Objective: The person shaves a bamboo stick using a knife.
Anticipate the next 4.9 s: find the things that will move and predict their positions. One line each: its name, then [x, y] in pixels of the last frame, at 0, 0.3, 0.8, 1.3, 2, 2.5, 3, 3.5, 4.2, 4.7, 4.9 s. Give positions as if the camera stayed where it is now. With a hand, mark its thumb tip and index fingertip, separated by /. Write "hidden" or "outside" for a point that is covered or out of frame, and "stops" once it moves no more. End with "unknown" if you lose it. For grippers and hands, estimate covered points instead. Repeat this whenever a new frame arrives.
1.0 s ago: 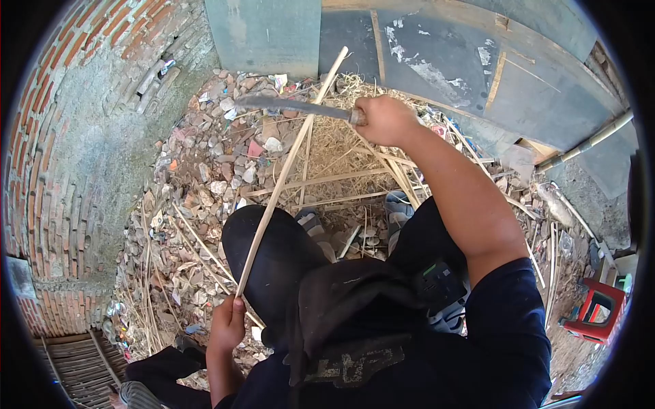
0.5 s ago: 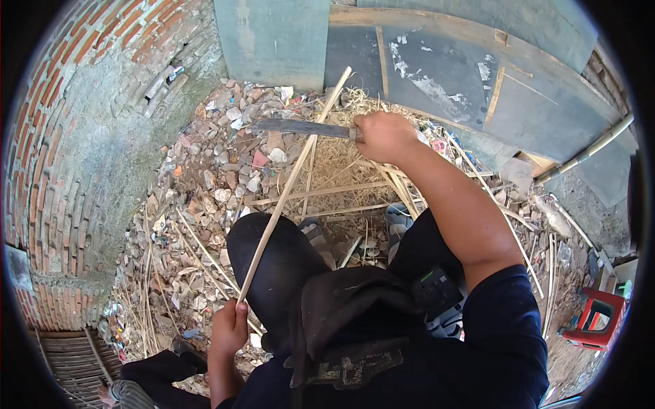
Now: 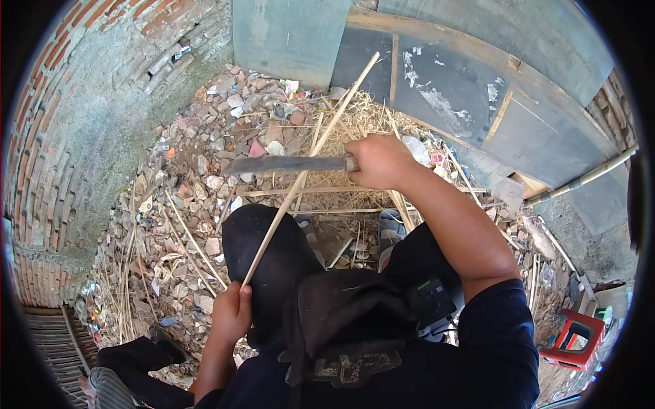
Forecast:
long bamboo stick: [306, 171] [299, 180] [300, 183] [300, 184] [301, 182] [305, 186] [304, 177] [306, 181] [312, 175] [305, 174] [308, 181]
large knife: [302, 164] [305, 143] [301, 153] [289, 178] [295, 155] [298, 171] [302, 144] [314, 140] [298, 171] [306, 147] [310, 150]
right hand: [358, 174]/[360, 164] [353, 161]/[354, 156] [349, 170]/[348, 165] [348, 181]/[343, 176] [347, 176]/[347, 170] [351, 176]/[349, 170] [352, 167]/[351, 164] [364, 167]/[363, 161] [354, 171]/[352, 167] [357, 163]/[357, 160] [359, 165]/[358, 161]

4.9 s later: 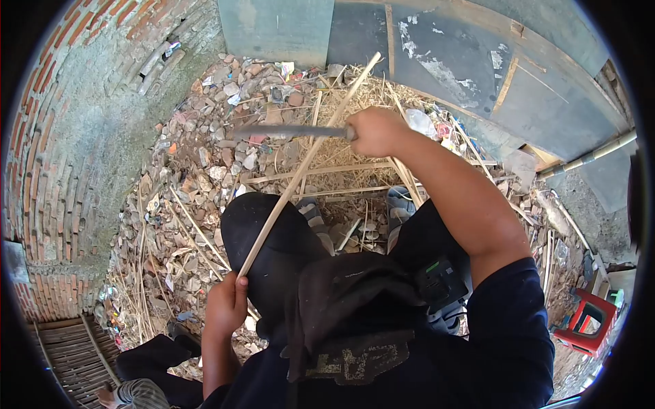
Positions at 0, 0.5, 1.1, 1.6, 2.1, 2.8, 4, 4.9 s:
long bamboo stick: [304, 164] [302, 156] [301, 163] [305, 159] [309, 148] [314, 144] [309, 148] [287, 145]
large knife: [303, 131] [286, 146] [318, 106] [326, 97] [341, 83] [308, 134] [313, 115] [282, 164]
right hand: [357, 142]/[355, 139] [348, 149]/[348, 145] [366, 127]/[365, 125] [377, 117]/[375, 114] [387, 109]/[386, 109] [370, 130]/[369, 127] [375, 130]/[373, 125] [349, 149]/[348, 142]

